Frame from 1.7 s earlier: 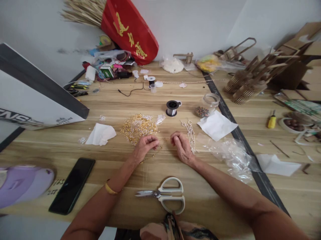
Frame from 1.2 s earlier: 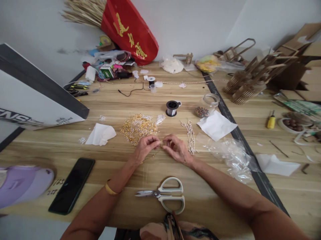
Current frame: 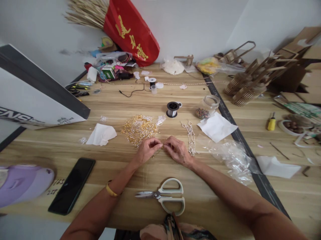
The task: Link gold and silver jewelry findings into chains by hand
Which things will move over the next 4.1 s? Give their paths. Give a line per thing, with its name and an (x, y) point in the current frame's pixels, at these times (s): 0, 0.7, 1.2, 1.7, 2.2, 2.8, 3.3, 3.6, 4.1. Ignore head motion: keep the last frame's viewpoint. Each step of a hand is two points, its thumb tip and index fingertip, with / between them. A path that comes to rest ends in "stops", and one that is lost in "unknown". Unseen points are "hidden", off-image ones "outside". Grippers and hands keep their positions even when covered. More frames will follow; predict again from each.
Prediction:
left hand: (163, 145)/(161, 147) (162, 145)/(160, 147) (150, 133)/(151, 133) (149, 125)/(150, 127) (148, 126)/(149, 127) (148, 125)/(148, 127) (149, 125)/(148, 127) (148, 125)/(148, 128) (146, 125)/(146, 125)

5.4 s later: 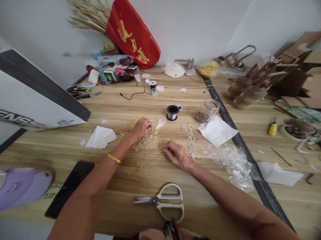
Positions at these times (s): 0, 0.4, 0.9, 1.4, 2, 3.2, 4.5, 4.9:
left hand: (150, 127)/(152, 129) (151, 125)/(152, 127) (159, 146)/(156, 144) (159, 149)/(157, 146) (160, 150)/(158, 148) (161, 150)/(159, 148) stops

